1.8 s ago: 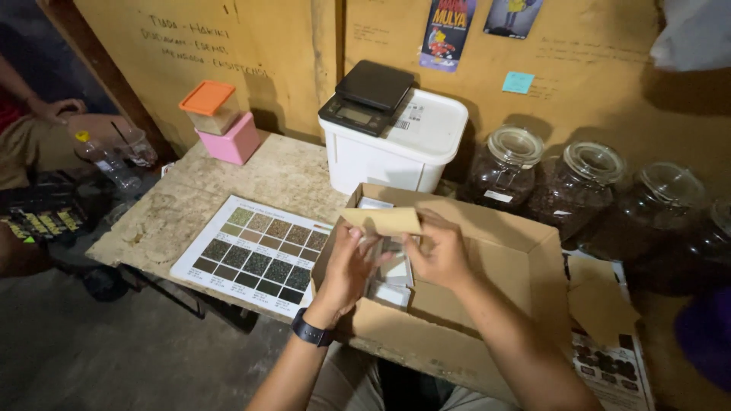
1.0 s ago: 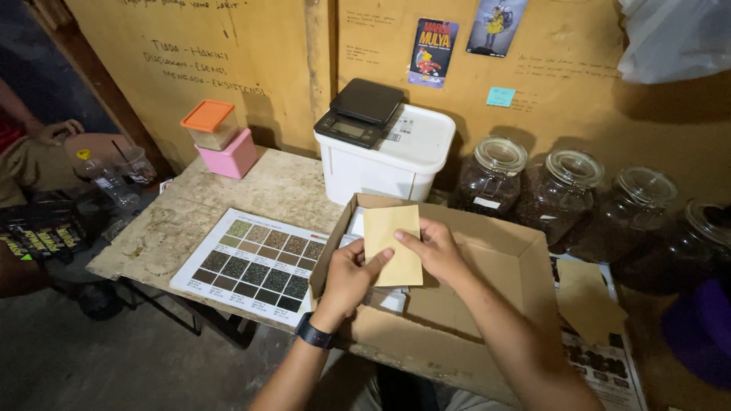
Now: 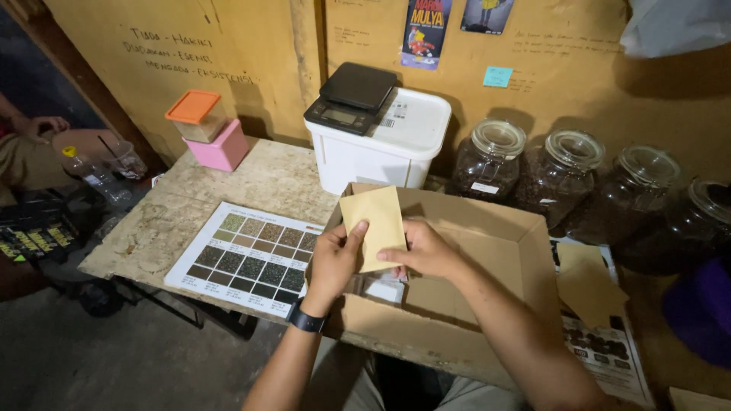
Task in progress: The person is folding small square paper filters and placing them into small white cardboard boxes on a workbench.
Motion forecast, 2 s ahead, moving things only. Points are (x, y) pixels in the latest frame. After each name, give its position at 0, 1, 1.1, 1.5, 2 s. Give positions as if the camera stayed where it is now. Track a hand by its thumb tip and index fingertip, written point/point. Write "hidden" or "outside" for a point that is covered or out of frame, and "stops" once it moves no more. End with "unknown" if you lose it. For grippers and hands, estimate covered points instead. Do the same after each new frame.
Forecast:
tan kraft paper pouch: (373, 228) (384, 220) (391, 224) (386, 230) (383, 236)
left hand: (367, 220)/(373, 233) (392, 244)/(385, 238) (393, 249)/(387, 242) (391, 241)/(384, 241) (385, 228)/(381, 235)
right hand: (379, 254)/(387, 251) (390, 222)/(394, 239) (398, 214)/(402, 236) (381, 229)/(391, 246) (390, 228)/(399, 251)

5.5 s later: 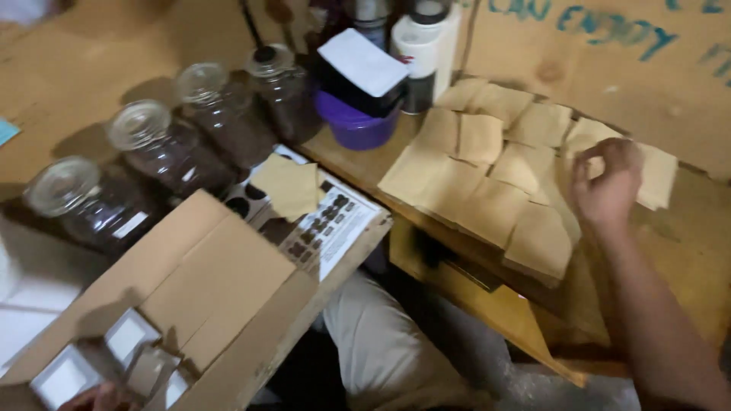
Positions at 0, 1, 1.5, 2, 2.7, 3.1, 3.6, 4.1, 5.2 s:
tan kraft paper pouch: (292, 190) (295, 189) (270, 184) (147, 331) (117, 366) (91, 387) outside outside outside
white square filter sachet: (152, 372) (126, 404) outside hidden hidden hidden hidden hidden hidden
left hand: (113, 380)/(127, 405) (97, 399)/(110, 404) (98, 410)/outside outside outside outside outside outside outside
right hand: (586, 160)/(582, 161) (322, 216)/(311, 216) (290, 184)/(287, 173) (159, 317)/(151, 301) (146, 364)/(129, 326) (128, 391)/(106, 372) outside/(94, 410) outside/(104, 404) outside

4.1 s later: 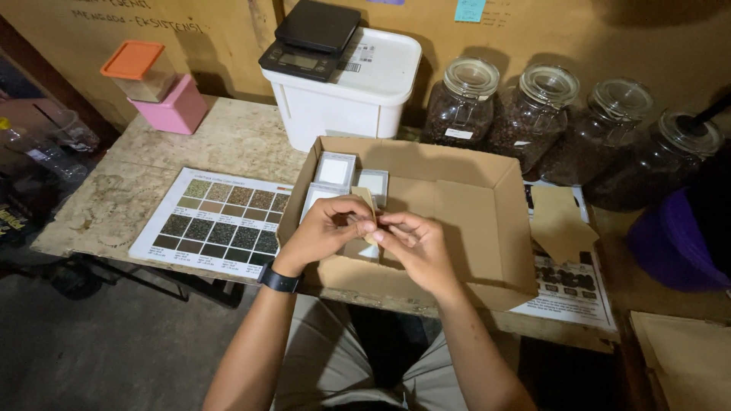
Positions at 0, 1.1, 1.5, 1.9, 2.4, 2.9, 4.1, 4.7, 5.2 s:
tan kraft paper pouch: (365, 210) (346, 204) (372, 211) (354, 218) (361, 220) (358, 222) (393, 221) (402, 211) (362, 219)
left hand: (379, 227)/(375, 227) (372, 234)/(374, 237) (386, 249)/(372, 217) (356, 207)/(339, 163) (367, 218)/(348, 161) (371, 225)/(348, 163) (378, 215)/(358, 161) (353, 207)/(353, 191) (353, 190)/(342, 157)
right hand: (372, 237)/(379, 219) (386, 243)/(374, 233) (401, 240)/(390, 239) (398, 250)/(390, 252) (385, 263)/(385, 249) (382, 263)/(377, 243) (375, 267)/(378, 253) (412, 236)/(393, 229) (372, 253)/(374, 260)

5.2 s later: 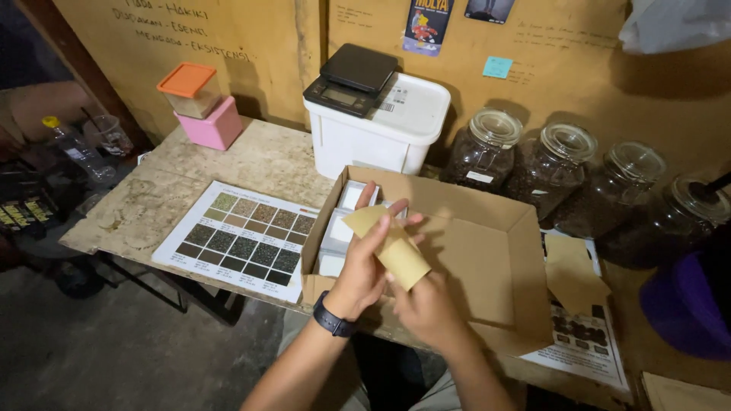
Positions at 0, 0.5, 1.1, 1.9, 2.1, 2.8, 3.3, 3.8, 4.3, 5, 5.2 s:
tan kraft paper pouch: (388, 244) (376, 236) (329, 217) (330, 216) (330, 217) (328, 209) (347, 218) (360, 223) (364, 226) (369, 215) (377, 197)
white square filter sachet: hidden hidden (381, 245) (380, 243) (388, 239) (401, 226) (407, 228) (406, 231) (403, 232) (419, 221) (422, 211)
left hand: (386, 216)/(375, 184) (377, 237)/(359, 183) (314, 199)/(301, 186) (325, 201)/(303, 186) (323, 202)/(302, 187) (326, 200)/(289, 189) (363, 225)/(303, 189) (388, 239)/(316, 187) (393, 244)/(321, 190) (392, 247)/(317, 187) (380, 230)/(312, 187)
right hand: (394, 278)/(394, 286) (375, 286)/(379, 276) (410, 230)/(402, 221) (386, 254)/(391, 245) (393, 240)/(396, 230) (404, 216)/(397, 210) (404, 216)/(396, 210) (403, 216)/(397, 210) (402, 222)/(395, 210) (406, 213)/(404, 210) (410, 209)/(414, 204)

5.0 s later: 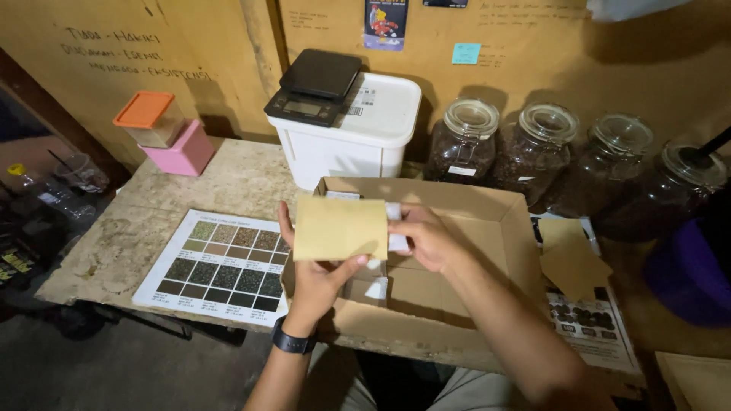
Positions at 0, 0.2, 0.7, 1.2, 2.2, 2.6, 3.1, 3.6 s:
tan kraft paper pouch: (340, 228) (347, 207) (320, 229) (311, 240) (318, 241) (320, 240) (315, 239) (338, 228)
white square filter sachet: (394, 227) (397, 215) (361, 236) (356, 243) hidden hidden hidden hidden
left hand: (367, 260)/(281, 207) (352, 244)/(278, 207) (305, 225)/(283, 207) (290, 220)/(289, 210) (312, 226)/(307, 208) (313, 224)/(306, 209) (311, 219)/(306, 208) (303, 210)/(326, 206)
right hand: (379, 221)/(378, 217) (384, 215)/(388, 209) (366, 234)/(361, 234) (358, 262)/(343, 250) (352, 277)/(354, 262) (350, 281)/(351, 263) (354, 256)/(346, 255) (362, 236)/(367, 244)

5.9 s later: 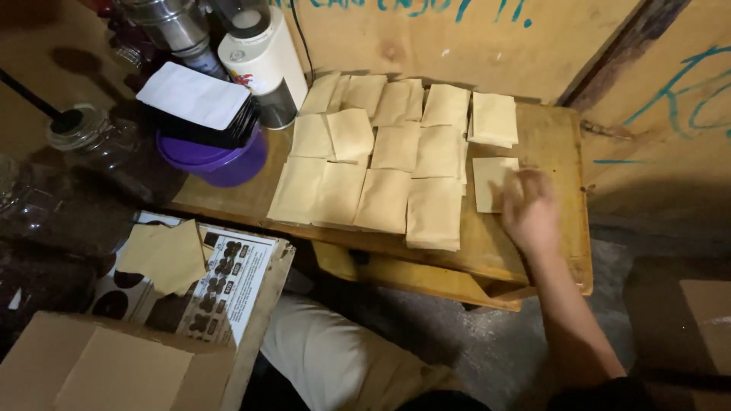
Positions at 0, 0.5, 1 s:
tan kraft paper pouch: (495, 184) (489, 170) (477, 179)
right hand: (499, 190)/(515, 174) (461, 208)/(479, 177) (472, 206)/(475, 193)

